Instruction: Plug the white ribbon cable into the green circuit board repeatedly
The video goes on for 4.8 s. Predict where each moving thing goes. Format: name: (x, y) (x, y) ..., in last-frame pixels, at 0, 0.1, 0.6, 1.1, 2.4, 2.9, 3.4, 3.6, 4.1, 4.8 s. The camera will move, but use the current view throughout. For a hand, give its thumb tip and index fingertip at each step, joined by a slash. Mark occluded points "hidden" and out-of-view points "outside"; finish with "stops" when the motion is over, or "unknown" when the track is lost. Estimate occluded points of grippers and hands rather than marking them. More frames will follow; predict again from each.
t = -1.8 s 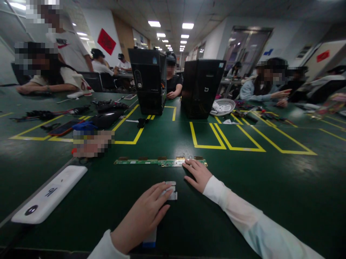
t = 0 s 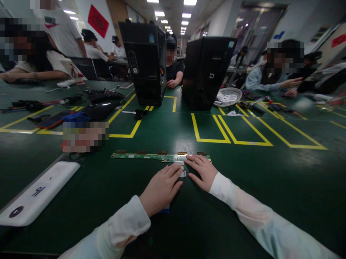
white ribbon cable: (167, 178) (167, 178) (165, 181) (165, 180) (246, 194) (269, 181) (265, 163) (266, 154) (268, 153) (230, 155)
long green circuit board: (161, 157) (161, 157) (161, 159) (162, 159) (237, 167) (279, 170) (289, 164) (293, 161) (292, 158) (295, 160)
left hand: (182, 183)/(184, 169) (182, 182)/(184, 169) (172, 176)/(176, 163) (137, 196)/(140, 179) (140, 191)/(140, 175) stops
right hand: (189, 173)/(184, 161) (189, 173)/(184, 160) (189, 173)/(184, 160) (188, 176)/(183, 161) (263, 196)/(250, 181) (290, 192)/(281, 179) (282, 174)/(283, 169) (279, 163)/(285, 162) (276, 159)/(284, 163) (243, 159)/(239, 153)

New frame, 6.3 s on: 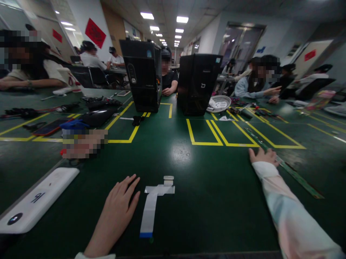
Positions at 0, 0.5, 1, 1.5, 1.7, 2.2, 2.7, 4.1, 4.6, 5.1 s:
white ribbon cable: (152, 197) (152, 197) (152, 197) (152, 197) (152, 197) (152, 197) (152, 197) (161, 183) (163, 182) (163, 181)
long green circuit board: (277, 158) (270, 158) (255, 159) (248, 158) (239, 156) (182, 152) (160, 158) stops
left hand: (139, 193)/(139, 178) (139, 193)/(139, 178) (139, 193)/(138, 178) (139, 194)/(139, 178) (139, 193)/(139, 178) (139, 194)/(139, 178) (139, 193)/(139, 178) (179, 189)/(180, 173) (179, 187)/(180, 171) (179, 184)/(180, 171)
right hand: (250, 149)/(258, 149) (254, 154)/(262, 153) (266, 164)/(269, 160) (271, 163)/(278, 161) (262, 163)/(267, 158) (206, 172)/(206, 157) (184, 170)/(184, 157) (184, 175)/(181, 162) stops

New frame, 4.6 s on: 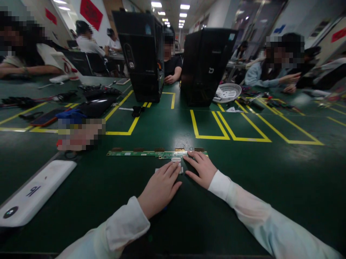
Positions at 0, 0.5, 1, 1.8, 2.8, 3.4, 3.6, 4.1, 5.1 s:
white ribbon cable: (163, 177) (164, 176) (163, 175) (162, 177) (162, 177) (212, 186) (238, 189) (247, 177) (261, 158)
long green circuit board: (158, 154) (157, 154) (156, 156) (158, 158) (157, 157) (207, 167) (239, 172) (271, 176) (290, 161)
left hand: (181, 183)/(182, 167) (180, 180)/(182, 166) (179, 179)/(182, 166) (127, 196)/(129, 178) (136, 188)/(137, 173) stops
right hand: (186, 171)/(183, 157) (186, 172)/(183, 157) (186, 173)/(183, 157) (186, 171)/(183, 157) (180, 180)/(174, 164) (229, 194)/(220, 173) (257, 200)/(248, 179) (265, 193)/(266, 178) (278, 169)/(281, 164)

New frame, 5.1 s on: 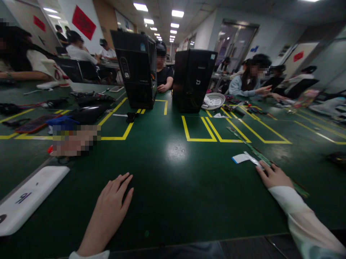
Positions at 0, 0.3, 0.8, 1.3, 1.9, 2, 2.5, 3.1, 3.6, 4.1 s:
white ribbon cable: (244, 157) (249, 150) (249, 153) (212, 156) (142, 195) (140, 200) stops
long green circuit board: (261, 155) (266, 152) (265, 151) (265, 151) (265, 151) (265, 151) (265, 151) (273, 156) (265, 163) (260, 163)
right hand: (258, 165)/(261, 161) (257, 156)/(263, 157) (256, 154)/(262, 158) (223, 157)/(219, 152) (160, 191)/(154, 180) (158, 196)/(151, 183) (179, 170)/(178, 155) (272, 161)/(284, 165) (292, 160)/(291, 163) (285, 161)/(287, 161)

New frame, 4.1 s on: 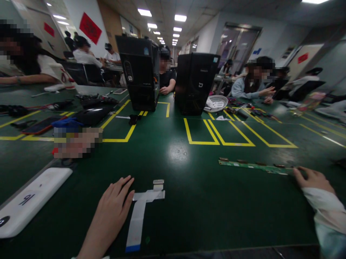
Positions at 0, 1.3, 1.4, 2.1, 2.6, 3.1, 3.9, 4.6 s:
white ribbon cable: (141, 204) (141, 204) (141, 204) (141, 204) (141, 205) (159, 188) (163, 185) (163, 185)
long green circuit board: (265, 168) (156, 164) (155, 164) (157, 162) stops
left hand: (133, 193)/(133, 178) (134, 193)/(133, 178) (134, 193)/(133, 178) (133, 193)/(133, 179) (159, 205)/(167, 188) (177, 188)/(180, 177) (180, 187)/(182, 174) (179, 184)/(182, 173)
right hand: (291, 166)/(293, 166) (180, 175)/(187, 160) (181, 174)/(187, 158) (187, 175)/(182, 165) stops

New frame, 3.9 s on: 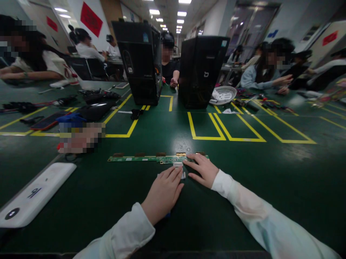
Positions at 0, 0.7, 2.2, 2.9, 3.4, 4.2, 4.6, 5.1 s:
left hand: (183, 184)/(185, 171) (181, 181)/(184, 170) (184, 184)/(183, 171) (185, 183)/(184, 169) (184, 182)/(184, 169) (185, 186)/(185, 171) (187, 193)/(184, 174) (189, 195)/(184, 174)

